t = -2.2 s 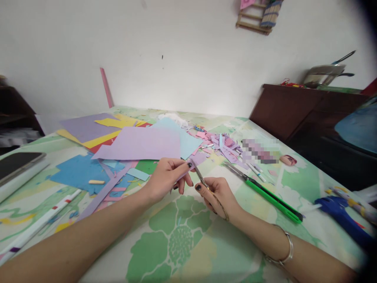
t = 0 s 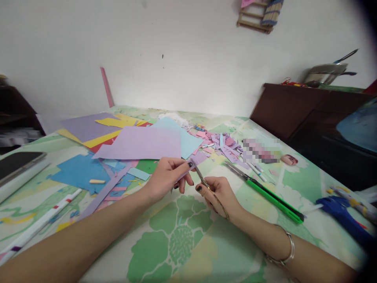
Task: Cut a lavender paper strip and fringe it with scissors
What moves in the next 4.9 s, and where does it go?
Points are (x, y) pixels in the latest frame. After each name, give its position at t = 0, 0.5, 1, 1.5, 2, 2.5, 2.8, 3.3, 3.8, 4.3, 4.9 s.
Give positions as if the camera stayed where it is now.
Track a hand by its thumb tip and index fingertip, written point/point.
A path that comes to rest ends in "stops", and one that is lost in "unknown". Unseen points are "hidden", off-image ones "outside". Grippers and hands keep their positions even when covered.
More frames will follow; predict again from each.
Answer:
gold-handled scissors: (204, 184) (205, 183) (205, 183) (205, 183) (205, 183) (205, 184) (205, 183) (205, 184) (208, 178) (221, 162) (218, 165)
short lavender paper strip: (188, 168) (188, 168) (188, 168) (188, 168) (188, 168) (188, 169) (188, 168) (188, 167) (188, 160) (193, 162) (196, 167)
left hand: (193, 166)/(192, 179) (192, 166)/(193, 176) (192, 167)/(192, 178) (192, 166)/(191, 179) (193, 165)/(194, 175) (193, 166)/(197, 173) (193, 165)/(192, 178) (193, 164)/(190, 180) (191, 161)/(191, 172) (198, 168)/(198, 172) (199, 169)/(196, 175)
right hand: (194, 185)/(208, 196) (199, 182)/(205, 195) (193, 186)/(208, 197) (192, 186)/(208, 197) (196, 184)/(206, 196) (194, 186)/(207, 195) (192, 187)/(209, 196) (192, 188)/(208, 195) (201, 179)/(210, 190) (211, 165)/(209, 162) (207, 168)/(208, 170)

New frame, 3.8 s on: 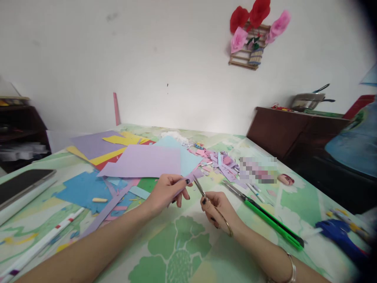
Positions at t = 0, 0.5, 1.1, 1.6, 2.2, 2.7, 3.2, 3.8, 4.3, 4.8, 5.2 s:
gold-handled scissors: (206, 198) (217, 182) (215, 186) (217, 183) (221, 184) (211, 197) (210, 194) (209, 199) (208, 202) stops
short lavender paper strip: (187, 180) (192, 182) (195, 188) (191, 185) (184, 179) (182, 178) (182, 179) (184, 184) (186, 190) (190, 196) (191, 191)
left hand: (190, 181)/(190, 192) (196, 188)/(197, 192) (198, 189)/(195, 195) (193, 185)/(191, 190) (187, 178)/(184, 184) (186, 175)/(185, 181) (183, 175)/(184, 185) (188, 179)/(189, 186) (191, 184)/(191, 191) (198, 191)/(196, 197) (199, 183)/(197, 190)
right hand: (199, 199)/(208, 211) (208, 185)/(206, 182) (205, 188)/(206, 191) (207, 184)/(208, 186) (211, 186)/(213, 191) (201, 198)/(206, 209) (202, 195)/(203, 204) (198, 204)/(206, 210) (200, 205)/(206, 214) (202, 209)/(201, 221) (199, 205)/(201, 214)

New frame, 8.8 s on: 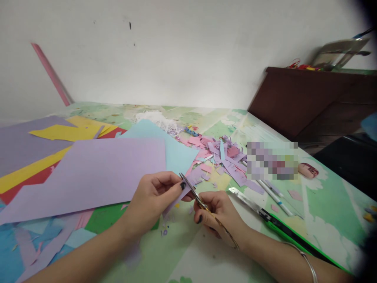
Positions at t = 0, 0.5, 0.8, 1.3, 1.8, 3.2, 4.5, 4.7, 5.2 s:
gold-handled scissors: (203, 205) (204, 205) (203, 205) (204, 206) (209, 223) outside outside outside outside
short lavender paper strip: (183, 192) (182, 188) (182, 189) (182, 188) (181, 203) (194, 275) outside outside outside
left hand: (188, 184)/(187, 192) (187, 183)/(188, 190) (188, 183)/(189, 189) (188, 182)/(188, 189) (192, 195)/(187, 203) (210, 281)/(197, 264) outside outside outside
right hand: (189, 220)/(200, 219) (202, 215)/(203, 220) (198, 215)/(202, 221) (197, 216)/(202, 220) (207, 238)/(203, 237) outside outside outside outside

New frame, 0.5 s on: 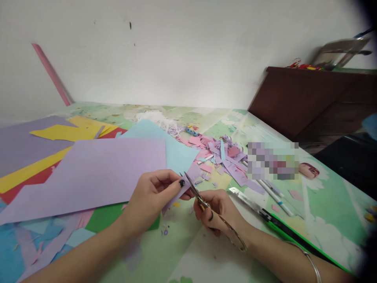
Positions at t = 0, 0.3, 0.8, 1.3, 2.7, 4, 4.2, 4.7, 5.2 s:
gold-handled scissors: (204, 204) (204, 205) (204, 206) (210, 222) outside outside outside outside outside
short lavender paper strip: (183, 188) (183, 188) (182, 188) (181, 203) (195, 275) outside outside outside outside
left hand: (188, 183)/(188, 190) (188, 182)/(189, 189) (188, 181)/(188, 189) (192, 195)/(188, 203) (211, 281)/(198, 264) outside outside outside outside
right hand: (202, 215)/(203, 220) (198, 215)/(202, 221) (198, 216)/(203, 220) (207, 238)/(203, 237) outside outside outside outside outside

